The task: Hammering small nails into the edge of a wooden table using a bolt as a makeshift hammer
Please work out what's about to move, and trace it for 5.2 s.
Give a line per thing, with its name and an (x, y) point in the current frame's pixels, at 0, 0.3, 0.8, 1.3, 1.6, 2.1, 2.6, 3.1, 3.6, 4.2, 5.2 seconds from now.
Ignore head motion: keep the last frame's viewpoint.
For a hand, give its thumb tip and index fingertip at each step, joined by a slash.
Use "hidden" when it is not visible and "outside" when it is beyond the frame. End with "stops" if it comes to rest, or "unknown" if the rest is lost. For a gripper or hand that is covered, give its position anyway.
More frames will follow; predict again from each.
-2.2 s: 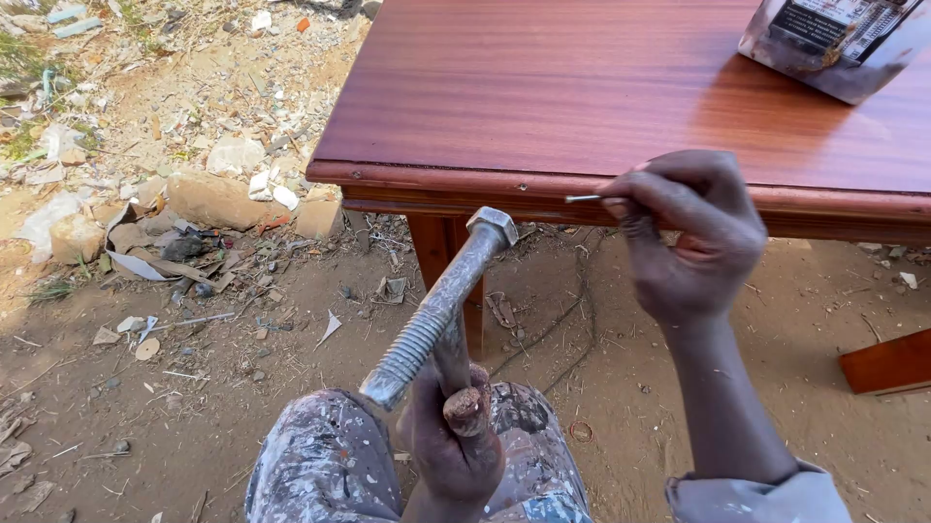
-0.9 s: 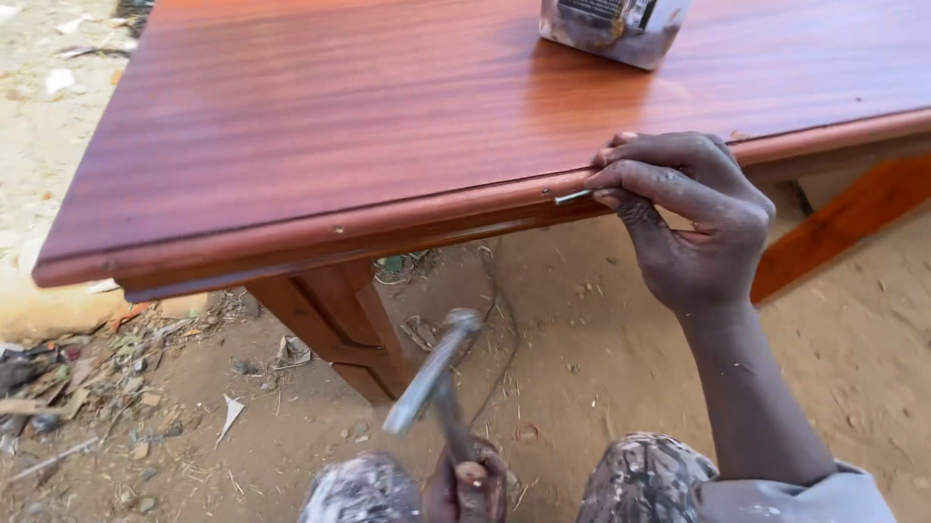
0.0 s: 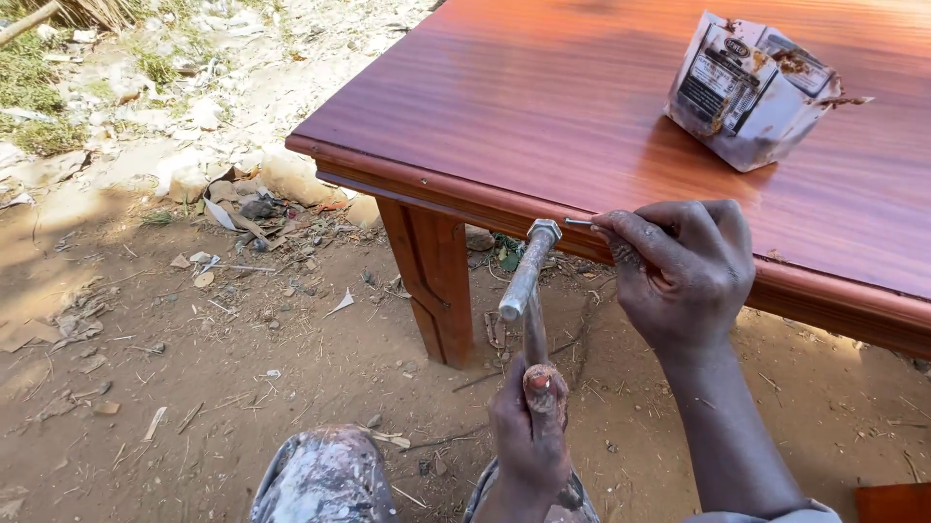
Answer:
bolt-headed makeshift hammer: (528, 279) (535, 262) (464, 374) (531, 268) (458, 372) (469, 316) (496, 302) (506, 320) (470, 320) (632, 339) (687, 304)
small steel nail: (582, 222) (583, 224) (585, 224) (583, 224) (584, 222) (589, 230) (581, 223) (580, 223) (819, 296) (773, 279) (791, 278)
left hand: (539, 386)/(566, 393) (553, 363)/(572, 376) (523, 436)/(545, 429) (554, 372)/(579, 373) (514, 420)/(549, 421) (516, 415)/(542, 382) (517, 406)/(546, 374) (521, 359)/(545, 398) (502, 421)/(526, 422) (628, 448)/(641, 462) (663, 413)/(663, 404)
right hand: (617, 213)/(604, 214) (631, 219)/(605, 214) (625, 214)/(607, 217) (626, 220)/(605, 215) (618, 213)/(607, 216) (617, 225)/(617, 222) (626, 220)/(603, 217) (620, 217)/(605, 218) (840, 285)/(857, 293) (811, 276)/(806, 280) (827, 276)/(814, 280)

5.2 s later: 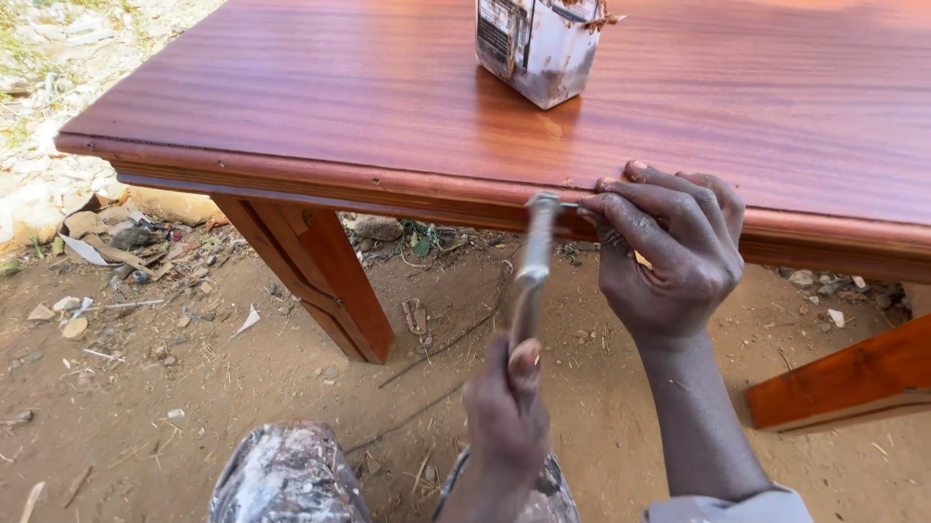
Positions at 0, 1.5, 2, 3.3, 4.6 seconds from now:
bolt-headed makeshift hammer: (535, 253) (667, 286) (681, 275) (680, 359) (716, 290)
small steel nail: (570, 205) (764, 228) (763, 231) (775, 230) (800, 233)
left hand: (527, 363)/(530, 354) (642, 401)/(634, 404) (649, 394)/(636, 401) (664, 435)/(649, 430) (673, 410)/(644, 391)
right hand: (598, 197)/(588, 202) (796, 216)/(791, 226) (801, 222)/(791, 229) (820, 221)/(803, 226) (830, 226)/(802, 228)

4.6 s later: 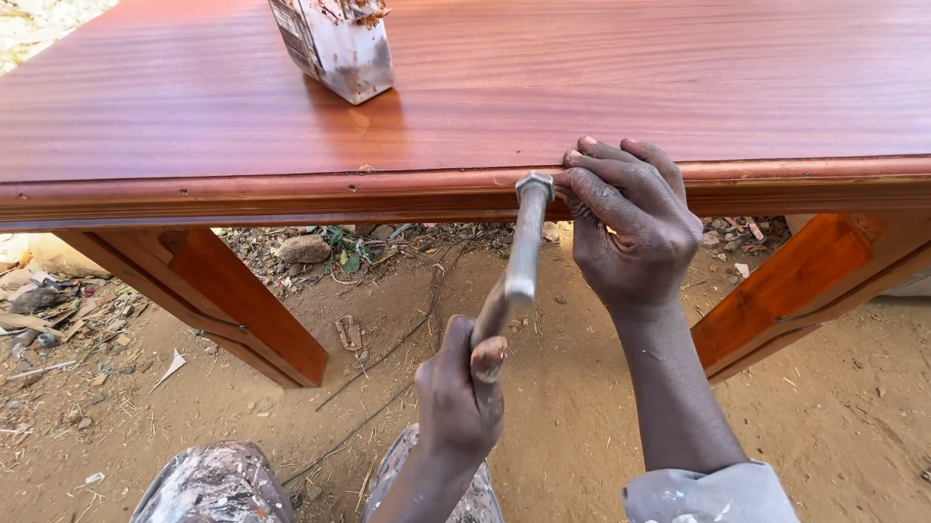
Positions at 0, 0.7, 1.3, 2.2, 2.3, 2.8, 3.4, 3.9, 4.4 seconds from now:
bolt-headed makeshift hammer: (525, 247) (487, 339) (501, 244) (410, 269) (405, 281) (471, 285) (481, 259) (436, 373) (592, 372)
small steel nail: (557, 180) (544, 181) (541, 183) (555, 178) (553, 181) (529, 181) (535, 184) (675, 61) (688, 53)
left hand: (488, 363)/(485, 353) (458, 394)/(459, 390) (476, 366)/(476, 369) (424, 381)/(418, 337) (416, 393)/(417, 352) (442, 403)/(451, 389) (466, 364)/(467, 362) (386, 408)/(398, 413) (496, 376)/(498, 416)
right hand: (580, 170)/(555, 175) (568, 173)/(558, 173) (564, 171)/(554, 177) (579, 170)/(578, 167) (576, 171)/(576, 169) (555, 175)/(553, 176) (560, 172)/(556, 174) (699, 54)/(704, 39) (713, 47)/(702, 74)

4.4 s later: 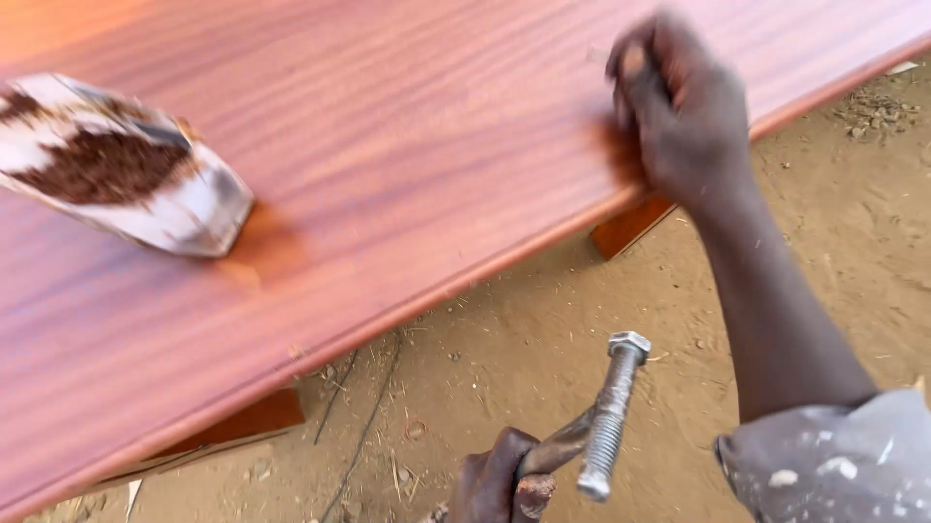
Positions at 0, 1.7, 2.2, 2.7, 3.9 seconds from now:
bolt-headed makeshift hammer: (608, 414) hidden (603, 315) (627, 279) (607, 360)
small steel nail: (599, 57) (754, 204) (704, 235) (699, 238) (698, 242)
right hand: (626, 48)/(621, 80) (787, 192)/(781, 194) (725, 219)/(729, 223) (714, 223)/(721, 228) (718, 226)/(721, 232)

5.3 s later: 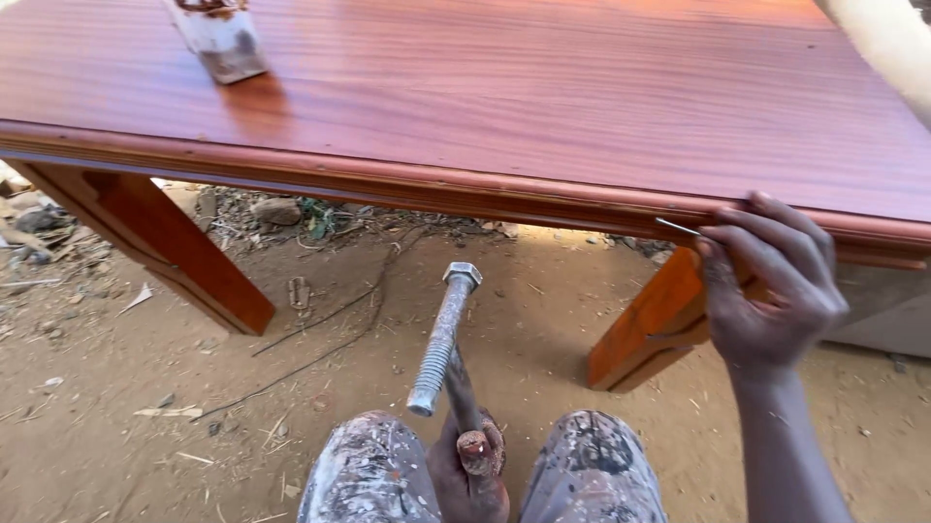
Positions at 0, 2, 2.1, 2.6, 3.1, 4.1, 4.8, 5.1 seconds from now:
bolt-headed makeshift hammer: (445, 338) (519, 234) (448, 361) (493, 348) (560, 329) (580, 371) (613, 251) (597, 229)
small steel nail: (679, 227) (582, 192) (577, 194) (693, 203) (693, 203) (696, 204) (710, 207) (703, 200)
left hand: (469, 441)/(496, 435) (535, 351)/(528, 346) (532, 374)/(497, 341) (508, 443)/(487, 385) (570, 434)/(564, 390) (584, 427)/(585, 395) (588, 377)/(595, 360) (591, 363)/(573, 333)
right hand: (707, 226)/(712, 228) (606, 193)/(602, 191) (606, 195)/(602, 195) (716, 197)/(723, 195) (724, 199)/(728, 202) stops

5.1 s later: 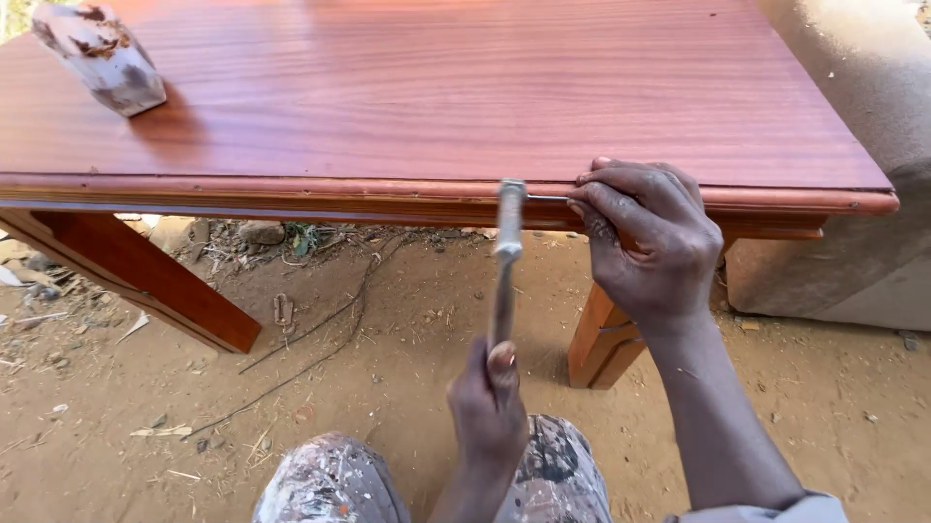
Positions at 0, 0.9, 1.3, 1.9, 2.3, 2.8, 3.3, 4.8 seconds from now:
bolt-headed makeshift hammer: (509, 232) (549, 300) (636, 284) (624, 277) (634, 312) (617, 413) (541, 349) (806, 241)
small steel nail: (550, 198) (707, 211) (710, 211) (712, 209) (714, 210) (718, 212) (836, 209) (894, 216)
left hand: (506, 371)/(498, 340) (544, 434)/(557, 437) (603, 423)/(594, 430) (602, 409)/(590, 422) (611, 433)/(607, 422) (597, 414)/(594, 414) (565, 433)/(560, 385) (729, 381)/(704, 402)
right hand: (577, 197)/(576, 197) (744, 207)/(741, 208) (743, 207)/(741, 210) (747, 207)/(746, 208) (749, 205)/(748, 206) (754, 202)/(749, 203) (866, 206)/(878, 200) outside/(930, 208)

